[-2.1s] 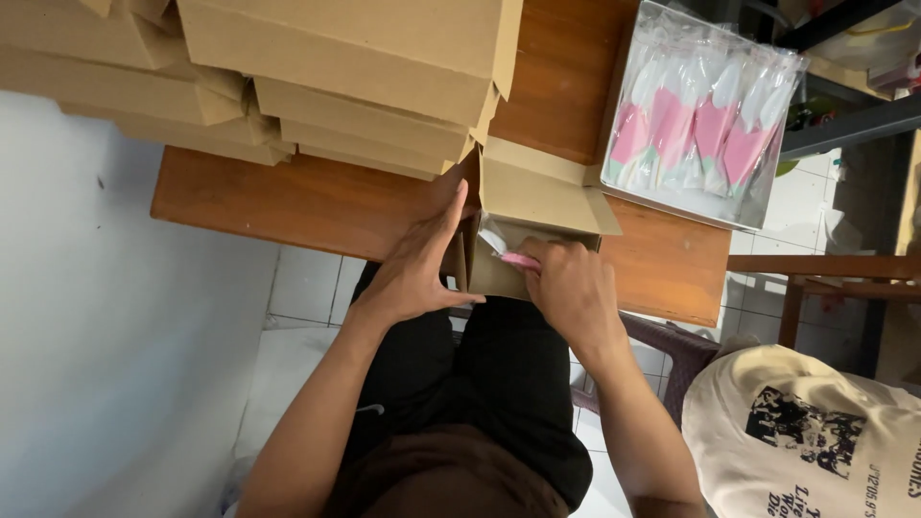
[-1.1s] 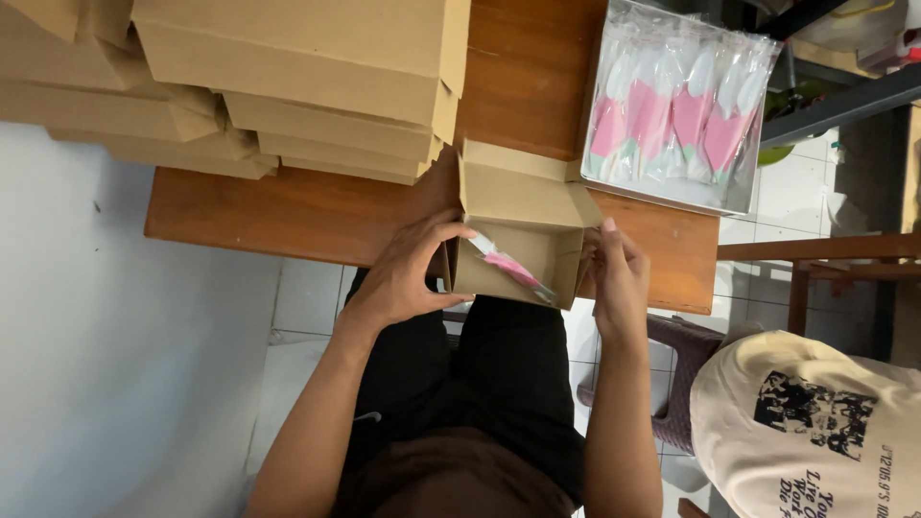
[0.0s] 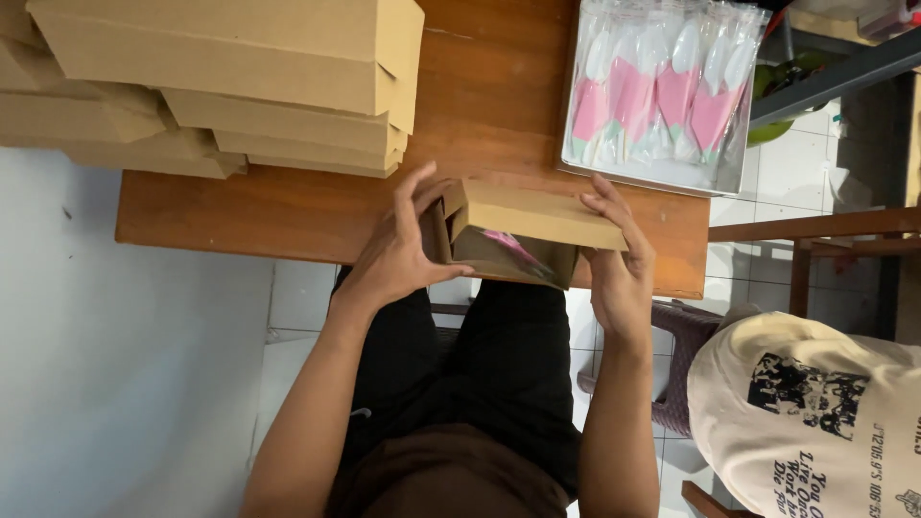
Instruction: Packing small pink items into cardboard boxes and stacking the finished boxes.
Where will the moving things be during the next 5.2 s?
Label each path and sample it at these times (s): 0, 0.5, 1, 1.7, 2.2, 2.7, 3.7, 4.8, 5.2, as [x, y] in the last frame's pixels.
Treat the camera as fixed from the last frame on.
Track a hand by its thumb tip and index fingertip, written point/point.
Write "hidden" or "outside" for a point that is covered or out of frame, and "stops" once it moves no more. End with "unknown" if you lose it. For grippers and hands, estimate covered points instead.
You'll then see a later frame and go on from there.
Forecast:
brown cardboard box: [521, 233] [514, 233] [499, 221] [500, 208] [504, 203] [507, 203] [521, 199] outside outside
left hand: [476, 276]/[435, 166] [472, 273]/[450, 175] [453, 241]/[442, 208] [435, 222]/[426, 190] [463, 230]/[436, 189] [434, 223]/[439, 195] [406, 219]/[414, 213] [415, 215]/[419, 215] [420, 208]/[420, 219]
right hand: [599, 223]/[584, 203] [580, 251]/[573, 225] [572, 274]/[554, 236] [546, 252]/[553, 222] [537, 267]/[559, 218] [521, 276]/[553, 212] [535, 270]/[569, 211] [303, 32]/outside outside

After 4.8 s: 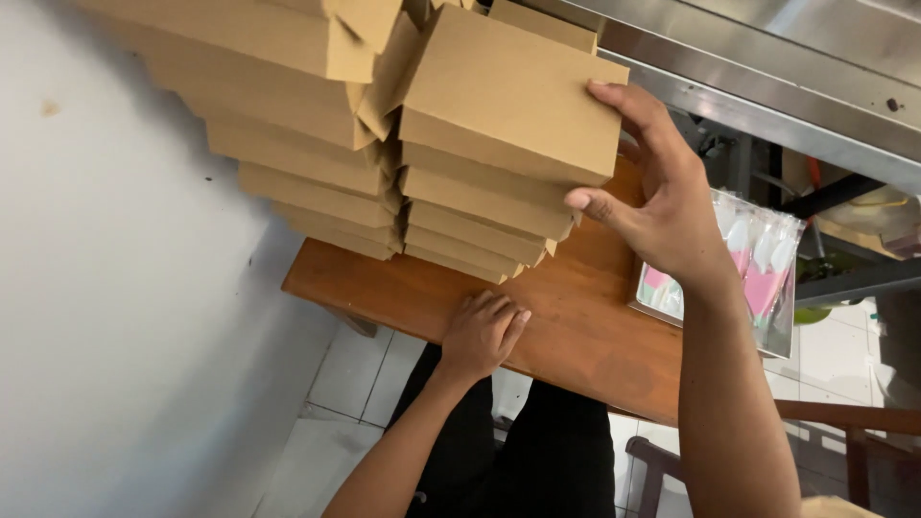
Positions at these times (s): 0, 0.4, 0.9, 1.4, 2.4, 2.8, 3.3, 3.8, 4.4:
brown cardboard box: [511, 98] [481, 125] stops
brown cardboard box: [544, 26] [544, 26] [547, 48] [555, 48] [694, 67] [619, 322] [588, 338] [598, 332] [600, 304]
left hand: [524, 316]/[520, 318] [530, 311]/[522, 320] [533, 303]/[527, 315] [531, 302]/[529, 311] [531, 301]/[525, 317] [556, 359]/[540, 269] [526, 365]/[544, 273] [536, 370]/[539, 270] [539, 377]/[539, 269]
right hand: [571, 196]/[597, 90] [698, 120]/[682, 71] [612, 48]/[607, 63] [605, 52]/[594, 76] [746, 94]/[724, 104] [662, 338]/[680, 322] [598, 409]/[666, 311] [630, 379]/[646, 321] [675, 237]/[670, 221]

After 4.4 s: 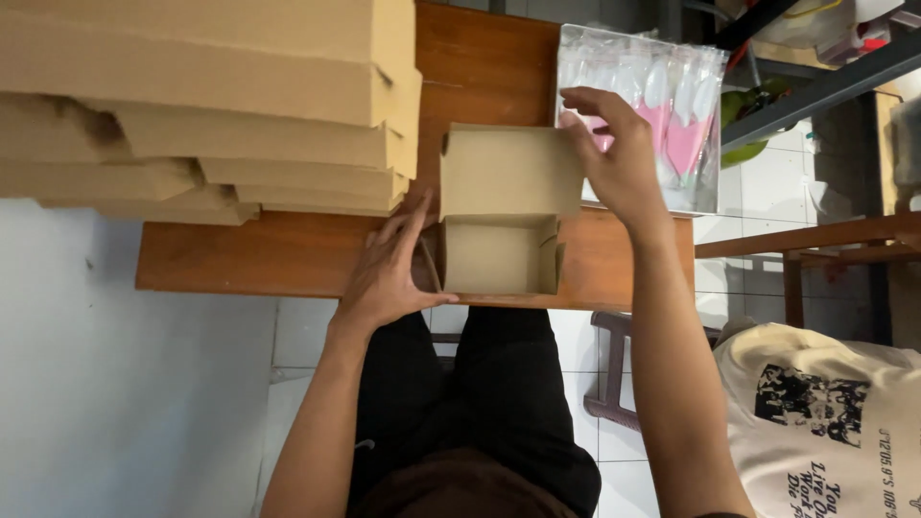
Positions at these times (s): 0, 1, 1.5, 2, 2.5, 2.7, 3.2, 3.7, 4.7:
wrapped spoon with pink napkin: hidden [692, 122] [718, 121] [511, 235] [496, 241] [507, 243] [489, 248] [496, 253] [496, 253]
right hand: [568, 115]/[562, 95] [679, 161]/[703, 144] [698, 162]/[717, 140] [508, 265]/[508, 233] [523, 269]/[504, 247] [532, 266]/[516, 249] [490, 258]/[495, 228] [616, 288]/[636, 287] [555, 238]/[543, 241]

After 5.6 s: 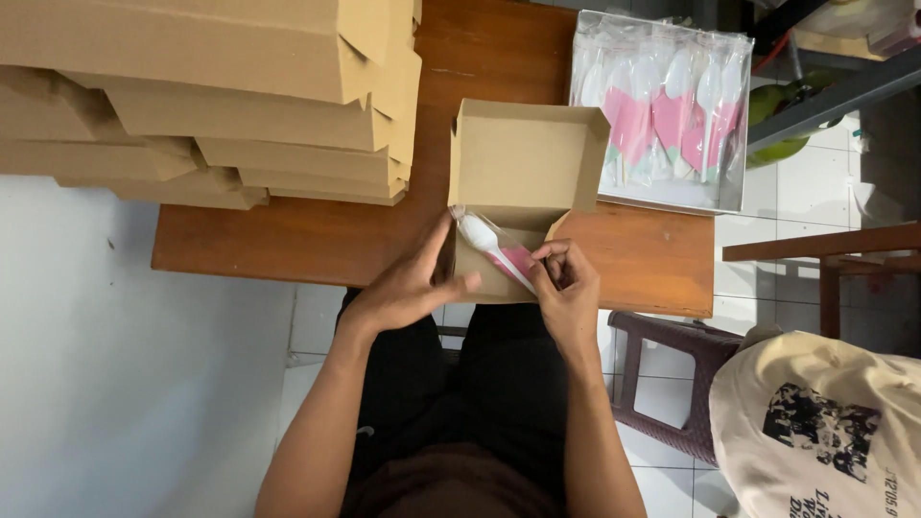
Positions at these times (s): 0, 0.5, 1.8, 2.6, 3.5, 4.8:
brown cardboard box: [521, 201] [518, 197] [528, 198] [522, 186] [513, 227] [496, 233]
wrapped spoon with pink napkin: [498, 252] [498, 252] [500, 251] [499, 231] [524, 256] hidden
left hand: [487, 277]/[454, 200] [486, 207]/[467, 217] [472, 193]/[461, 170] [465, 209]/[461, 174] [449, 214]/[464, 163] [447, 259]/[438, 205]
right hand: [533, 263]/[536, 257] [565, 248]/[558, 232] [563, 256]/[585, 221] [561, 223]/[582, 203] [558, 232]/[573, 193] [577, 256]/[569, 216]

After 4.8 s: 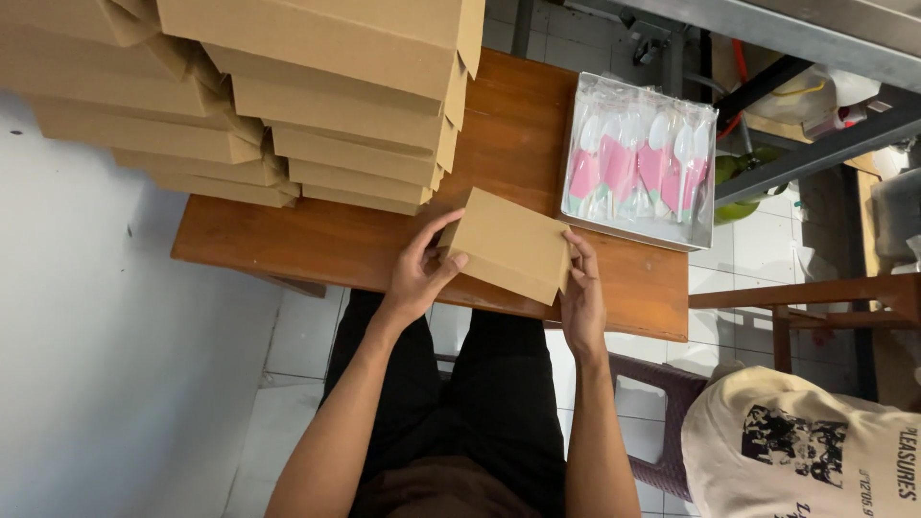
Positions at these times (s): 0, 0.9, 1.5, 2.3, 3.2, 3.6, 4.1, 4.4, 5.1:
brown cardboard box: [508, 246] [510, 238] [508, 242] [514, 239] [523, 238] [639, 111] outside outside outside
left hand: [468, 262]/[463, 215] [465, 259]/[462, 207] [459, 254]/[461, 217] [447, 244]/[456, 215] [438, 248]/[456, 226] [434, 243]/[455, 224] [430, 246]/[450, 227] [433, 249]/[450, 229] [431, 241]/[451, 223]
right hand: [576, 274]/[569, 239] [538, 291]/[566, 234] [522, 297]/[552, 256] [522, 302]/[539, 261] [541, 298]/[556, 262] [641, 200]/[674, 158] outside outside outside

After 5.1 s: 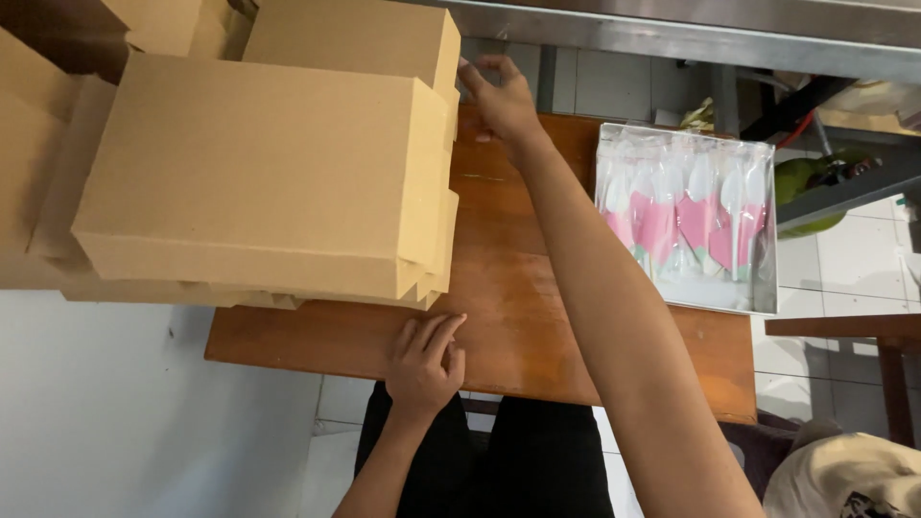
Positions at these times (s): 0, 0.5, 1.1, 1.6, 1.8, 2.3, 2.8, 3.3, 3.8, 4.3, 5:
brown cardboard box: hidden hidden hidden [476, 74] [483, 80] [567, 108] [550, 352] [517, 366] [518, 367] [530, 363] [534, 317]
left hand: [442, 337]/[461, 317] [444, 340]/[461, 317] [443, 340]/[460, 317] [441, 343]/[458, 317] [439, 341]/[460, 318] [445, 342]/[464, 324] [485, 398]/[470, 300] [463, 411]/[465, 308] [463, 406]/[468, 315] [473, 408]/[467, 309] [481, 403]/[471, 308]
right hand: [461, 62]/[473, 67] [453, 83]/[456, 107] [453, 73]/[447, 103] [467, 87]/[473, 104] [486, 80]/[491, 101] [610, 107]/[624, 126] [602, 364]/[604, 324] [577, 374]/[607, 321] [560, 428]/[549, 367] [591, 381]/[578, 332] [617, 241]/[603, 256]

